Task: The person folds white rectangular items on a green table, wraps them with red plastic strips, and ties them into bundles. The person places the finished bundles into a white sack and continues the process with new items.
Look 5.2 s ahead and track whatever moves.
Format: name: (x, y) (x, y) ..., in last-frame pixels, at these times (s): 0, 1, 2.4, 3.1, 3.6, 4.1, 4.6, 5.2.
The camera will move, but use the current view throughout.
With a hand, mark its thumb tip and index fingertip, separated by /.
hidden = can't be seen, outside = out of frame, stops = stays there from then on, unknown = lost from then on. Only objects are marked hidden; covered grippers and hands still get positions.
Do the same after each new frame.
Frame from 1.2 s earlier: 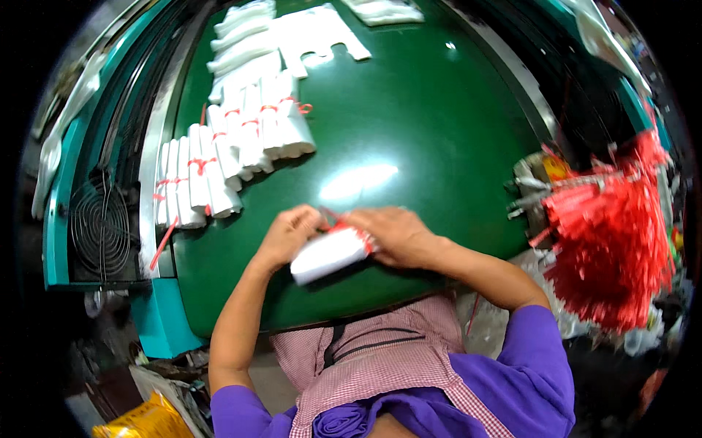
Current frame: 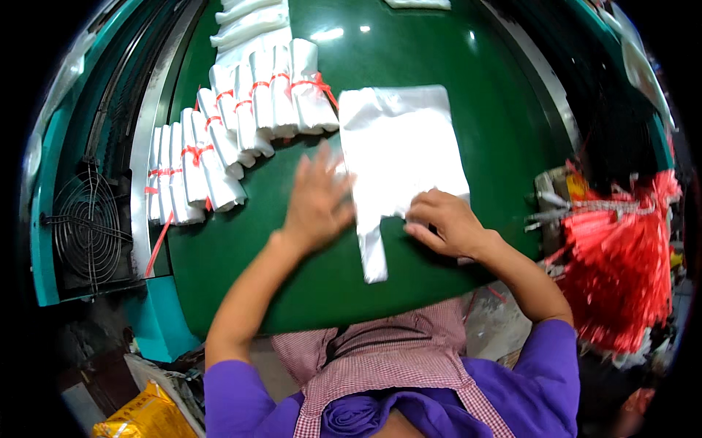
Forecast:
stack of white plastic bags: (400, 159) (479, 240) (423, 209) (414, 267) (435, 285) (439, 309) (383, 298) (393, 312)
left hand: (350, 208)/(353, 176) (376, 244)/(377, 238) (400, 242)/(405, 230) (387, 261)/(390, 250) (357, 258)/(360, 240) (375, 279)/(374, 269) (329, 273)/(332, 257) (373, 260)/(376, 255)
right hand: (409, 223)/(411, 210) (444, 294)/(434, 287) (469, 256)/(441, 240) (450, 261)/(425, 254) (414, 249)/(418, 237) (541, 233)/(532, 225) (392, 323)/(389, 318) (389, 297)/(384, 286)

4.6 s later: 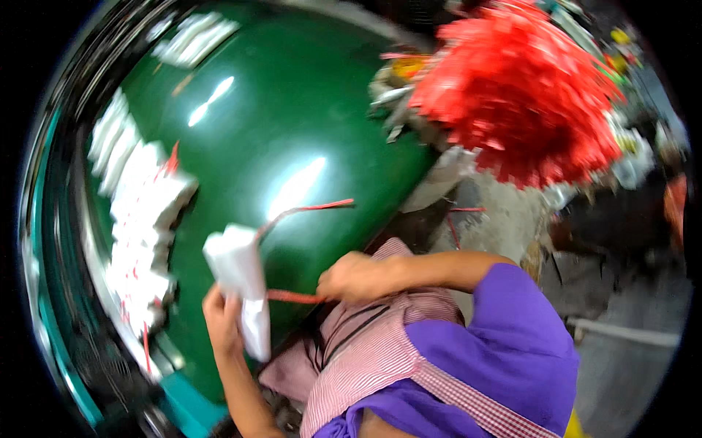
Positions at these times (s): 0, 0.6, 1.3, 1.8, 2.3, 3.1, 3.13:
white bag bundle with red tie: (172, 180) (172, 180) (172, 180) (172, 180) (165, 182) (176, 212) (177, 211)
stack of white plastic bags: (244, 287) (288, 272) (283, 290) (299, 242) (181, 161) (191, 193) (193, 193)
red plastic strip: (274, 257) (256, 260) (275, 282) (287, 242) (178, 159) (190, 194) (191, 194)
bunch of tied white bag bundles: (140, 252) (140, 252) (140, 252) (140, 252) (156, 250) (164, 272) (166, 271)
left hand: (242, 294)/(244, 281) (271, 263)/(272, 257) (239, 264)/(233, 266) (290, 272)/(272, 251) (160, 204)/(131, 216) (160, 264)/(136, 280) (162, 263)/(139, 279)
right hand: (331, 302)/(327, 300) (300, 283)/(288, 277) (300, 292)/(299, 285) (304, 240)/(297, 223) (165, 184)/(172, 141) (193, 223)/(185, 174) (194, 224)/(185, 174)

